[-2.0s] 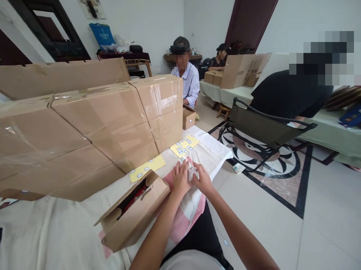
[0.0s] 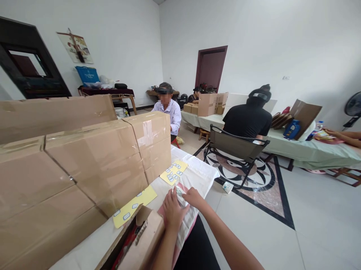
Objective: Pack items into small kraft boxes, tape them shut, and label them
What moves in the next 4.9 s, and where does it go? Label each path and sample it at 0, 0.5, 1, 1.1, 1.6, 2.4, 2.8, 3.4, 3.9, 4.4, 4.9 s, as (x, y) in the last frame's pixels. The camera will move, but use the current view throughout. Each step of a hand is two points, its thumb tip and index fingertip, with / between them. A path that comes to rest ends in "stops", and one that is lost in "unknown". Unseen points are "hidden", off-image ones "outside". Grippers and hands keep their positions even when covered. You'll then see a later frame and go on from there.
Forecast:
right hand: (183, 196)/(186, 199) (188, 196)/(192, 200) (187, 198)/(192, 204) (188, 198)/(192, 204) (187, 198)/(193, 203) (186, 196)/(190, 206) stops

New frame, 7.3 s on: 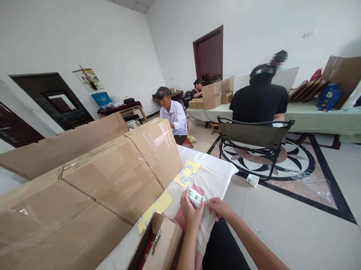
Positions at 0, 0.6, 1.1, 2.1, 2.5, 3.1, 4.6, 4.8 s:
small kraft box: (158, 244) (158, 244) (158, 244) (158, 244) (158, 244) (158, 244) (147, 263) (147, 264)
clear tape strip: (206, 203) (206, 204) (206, 204) (212, 216) (208, 260) outside outside outside
left hand: (200, 201)/(188, 190) (199, 202)/(187, 190) (199, 202)/(188, 192) (201, 200)/(187, 191) (206, 258)/(206, 252) outside (131, 269)/outside outside
right hand: (201, 201)/(210, 210) (202, 202)/(211, 209) (202, 203)/(210, 209) (210, 214)/(220, 220) (209, 265)/outside outside (155, 244)/(145, 240) (155, 245)/(145, 240)

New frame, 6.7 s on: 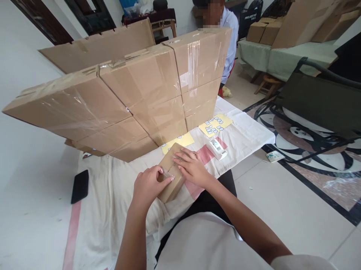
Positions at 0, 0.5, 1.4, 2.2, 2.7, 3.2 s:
left hand: (170, 177)/(161, 177) (170, 177)/(160, 171) (161, 167)/(161, 171) (160, 167)/(161, 172) (151, 163)/(152, 159) (155, 205)/(155, 204)
right hand: (180, 166)/(172, 160) (180, 167)/(172, 161) (179, 174)/(166, 168) (198, 181)/(194, 182) (233, 137)/(230, 135) (222, 130)/(222, 129)

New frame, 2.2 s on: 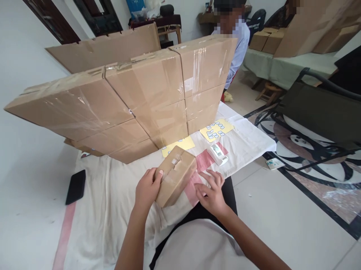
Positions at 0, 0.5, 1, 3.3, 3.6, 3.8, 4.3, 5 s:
small kraft box: (174, 176) (172, 177) (172, 177) hidden hidden (156, 183) (156, 182) (149, 181)
blue-bordered white label: hidden hidden (221, 133) (221, 164) (198, 167) (178, 173) (178, 168) (171, 170)
left hand: (160, 171)/(160, 176) (151, 166)/(152, 162) (152, 210)/(152, 208) unknown
right hand: (198, 187)/(194, 188) (234, 142)/(231, 141) (223, 135)/(223, 134) (222, 163)/(220, 164) (197, 167)/(199, 169) (178, 171)/(180, 171) (176, 165)/(179, 167) (168, 169)/(171, 169)

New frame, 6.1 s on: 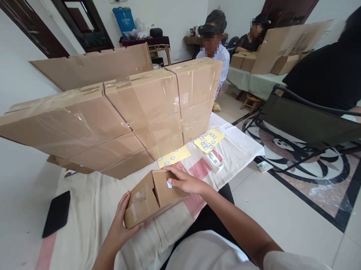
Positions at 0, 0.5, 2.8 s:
small kraft box: (153, 198) (164, 198) hidden
blue-bordered white label: (170, 184) (189, 190) hidden
left hand: (140, 218)/(129, 195) (146, 212)/(143, 187) unknown
right hand: (167, 183)/(161, 168) (194, 221)/(185, 172) (249, 184)/(249, 178)

